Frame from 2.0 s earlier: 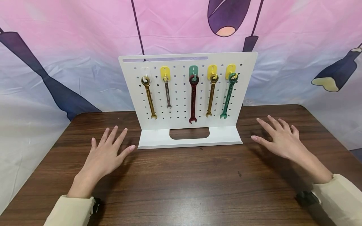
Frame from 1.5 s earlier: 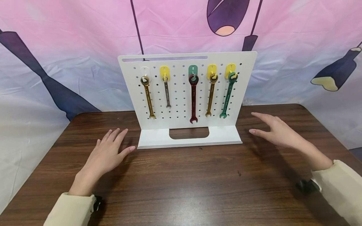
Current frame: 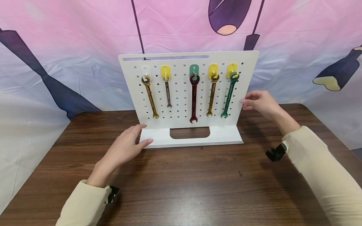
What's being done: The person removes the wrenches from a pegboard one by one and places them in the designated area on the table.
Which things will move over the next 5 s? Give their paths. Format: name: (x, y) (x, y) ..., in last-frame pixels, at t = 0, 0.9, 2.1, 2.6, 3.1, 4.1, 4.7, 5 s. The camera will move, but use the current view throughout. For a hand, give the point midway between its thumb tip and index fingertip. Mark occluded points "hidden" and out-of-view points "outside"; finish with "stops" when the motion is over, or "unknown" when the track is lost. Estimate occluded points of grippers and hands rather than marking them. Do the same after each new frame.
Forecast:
green wrench: (229, 95) (229, 95) (229, 95) (229, 95) (229, 95) (230, 101) (234, 105) (235, 105)
left hand: (143, 132) (168, 125) (206, 118) (215, 109) (221, 105) (225, 102) (229, 105) (231, 105)

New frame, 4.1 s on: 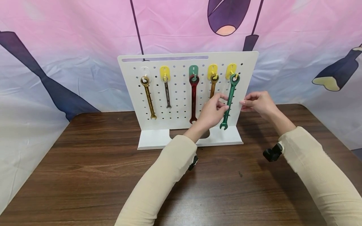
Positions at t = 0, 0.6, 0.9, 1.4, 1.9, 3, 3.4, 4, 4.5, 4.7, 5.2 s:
green wrench: (230, 102) (233, 105) (235, 106) (239, 106) (239, 104) (191, 136) (182, 149) (181, 168) (181, 177) stops
left hand: (225, 103) (229, 105) (231, 106) (235, 104) (235, 102) (185, 134) (177, 146) (175, 166) (175, 173) stops

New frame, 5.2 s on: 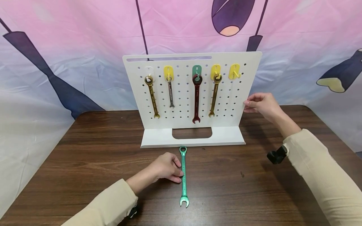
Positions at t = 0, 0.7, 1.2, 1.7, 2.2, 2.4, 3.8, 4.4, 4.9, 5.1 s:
gold wrench: (215, 95) (215, 95) (215, 95) (215, 95) (215, 95) (215, 95) (217, 100) (219, 104) (222, 105) (222, 106)
left hand: (178, 171) (177, 152) (179, 140) (187, 127) (200, 115) (202, 111) (213, 99) (215, 102) (218, 103) (219, 103)

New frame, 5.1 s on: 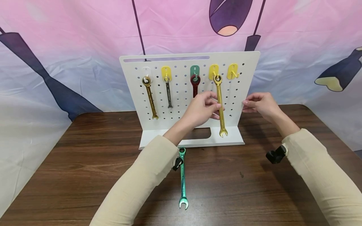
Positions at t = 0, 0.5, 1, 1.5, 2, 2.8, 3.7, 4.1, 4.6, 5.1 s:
gold wrench: (221, 106) (222, 105) (222, 104) (215, 113) (203, 125) (180, 139) (170, 161) (170, 168) (169, 175) (169, 176)
left hand: (217, 104) (218, 102) (218, 101) (211, 110) (199, 122) (174, 135) (165, 155) (165, 164) (164, 169) (163, 170)

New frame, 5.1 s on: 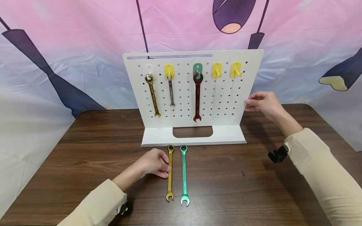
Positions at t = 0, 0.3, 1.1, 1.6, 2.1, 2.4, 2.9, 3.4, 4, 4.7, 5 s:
left hand: (165, 167) (164, 167) (166, 159) (170, 147) (177, 131) (182, 123) (187, 114) (192, 104) (193, 99) stops

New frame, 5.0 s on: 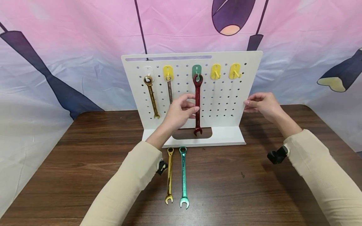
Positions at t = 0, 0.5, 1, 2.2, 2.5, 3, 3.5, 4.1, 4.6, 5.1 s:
red wrench: (198, 105) (199, 106) (199, 108) (196, 114) (191, 120) (183, 128) (175, 134) (168, 142) (162, 149) (159, 156)
left hand: (194, 103) (195, 103) (196, 104) (191, 111) (187, 116) (179, 123) (171, 129) (163, 136) (156, 142) (153, 150)

